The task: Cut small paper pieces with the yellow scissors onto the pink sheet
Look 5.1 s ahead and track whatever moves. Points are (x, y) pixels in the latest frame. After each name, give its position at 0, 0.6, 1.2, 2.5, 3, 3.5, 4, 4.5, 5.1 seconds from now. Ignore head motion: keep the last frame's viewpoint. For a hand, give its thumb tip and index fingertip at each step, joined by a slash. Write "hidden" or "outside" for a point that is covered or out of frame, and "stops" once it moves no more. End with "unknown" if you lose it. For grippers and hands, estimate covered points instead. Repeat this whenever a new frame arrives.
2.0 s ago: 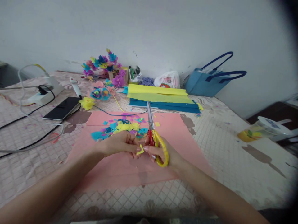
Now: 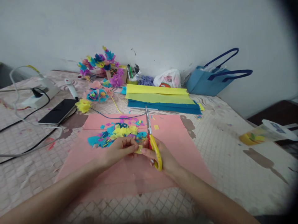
yellow and red scissors: (151, 137) (152, 137) (154, 135) (146, 147) stops
small yellow paper piece: (139, 149) (140, 148) (139, 145) (126, 127) stops
left hand: (142, 147)/(137, 151) (144, 151)/(138, 152) (141, 144)/(137, 148) (126, 127)/(124, 130) (126, 127)/(124, 129) (124, 125)/(123, 128) stops
right hand: (140, 151)/(146, 147) (141, 152)/(147, 146) (146, 142)/(148, 144) (141, 157)/(148, 157) (142, 157)/(150, 157) (143, 157)/(151, 157) (143, 157)/(150, 157) (141, 156)/(150, 158) (140, 156)/(150, 157)

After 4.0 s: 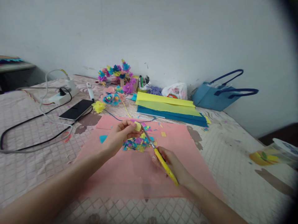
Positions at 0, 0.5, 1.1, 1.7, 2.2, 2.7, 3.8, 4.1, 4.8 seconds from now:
yellow and red scissors: (156, 149) (155, 150) (155, 150) (156, 150) (156, 150) (156, 150) (162, 141) stops
small yellow paper piece: (138, 126) (138, 127) (138, 128) (137, 128) (137, 128) (138, 128) (149, 147) (149, 148) (149, 153)
left hand: (137, 125)/(135, 128) (137, 125)/(135, 128) (138, 125)/(134, 128) (138, 125)/(134, 128) (139, 125)/(133, 128) (139, 125)/(133, 128) (152, 145)/(147, 148) (150, 144)/(150, 146) (153, 152)/(148, 151)
right hand: (152, 160)/(158, 161) (151, 158)/(158, 162) (150, 157)/(159, 161) (154, 161)/(159, 161) (151, 159)/(159, 162) (154, 160)/(161, 161) (150, 152)/(155, 150) stops

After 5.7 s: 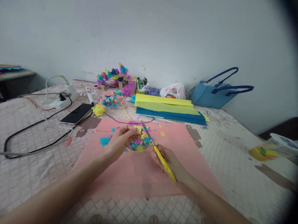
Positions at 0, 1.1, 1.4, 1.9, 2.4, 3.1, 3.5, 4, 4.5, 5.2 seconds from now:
right hand: (150, 154)/(157, 158) (149, 158)/(153, 159) (149, 158)/(154, 160) (153, 158)/(156, 160) (156, 160)/(158, 160) (151, 158)/(159, 161) (155, 159)/(160, 161) (153, 157)/(159, 161) (150, 154)/(157, 159) (152, 159)/(157, 160)

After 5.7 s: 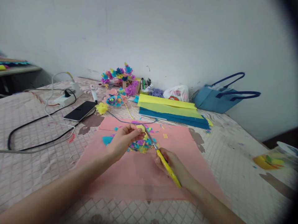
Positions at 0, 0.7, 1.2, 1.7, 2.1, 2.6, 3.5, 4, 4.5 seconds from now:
yellow and red scissors: (157, 151) (158, 151) (158, 150) (160, 147) (160, 150) (161, 151) (162, 145) (166, 141) hidden
small yellow paper piece: (141, 129) (141, 129) (141, 128) (142, 129) (142, 131) (142, 132) (131, 124) hidden hidden
left hand: (143, 130)/(138, 131) (144, 130)/(138, 131) (143, 130)/(138, 131) (143, 131)/(139, 131) (142, 129)/(140, 132) (142, 129)/(140, 133) (133, 124)/(132, 126) (133, 125)/(132, 127) (141, 142)/(143, 144)
right hand: (156, 162)/(158, 162) (154, 158)/(161, 162) (156, 161)/(160, 162) (156, 153)/(163, 160) (157, 154)/(164, 162) (161, 158)/(164, 164) (160, 152)/(166, 158) (165, 142)/(166, 153) unknown

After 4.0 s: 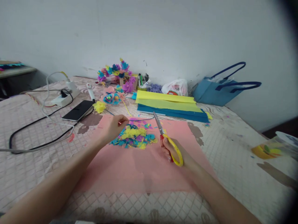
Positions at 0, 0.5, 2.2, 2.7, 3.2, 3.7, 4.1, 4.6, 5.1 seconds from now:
left hand: (130, 122)/(130, 124) (140, 138)/(141, 140) (143, 142)/(145, 145) (148, 148)/(154, 150) (152, 145)/(149, 150) (153, 149)/(147, 153) (152, 143)/(148, 150) (152, 148)/(148, 150) (151, 150)/(150, 151)

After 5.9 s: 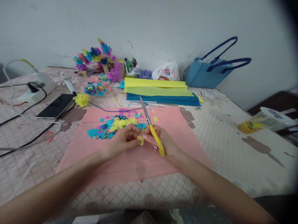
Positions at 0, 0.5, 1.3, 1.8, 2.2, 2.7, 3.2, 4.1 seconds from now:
left hand: (143, 143)/(141, 135) (142, 144)/(140, 135) (143, 140)/(142, 141) (143, 138)/(139, 140) (142, 138)/(140, 137) (145, 143)/(141, 138) (144, 140)/(140, 142) (144, 140)/(140, 142)

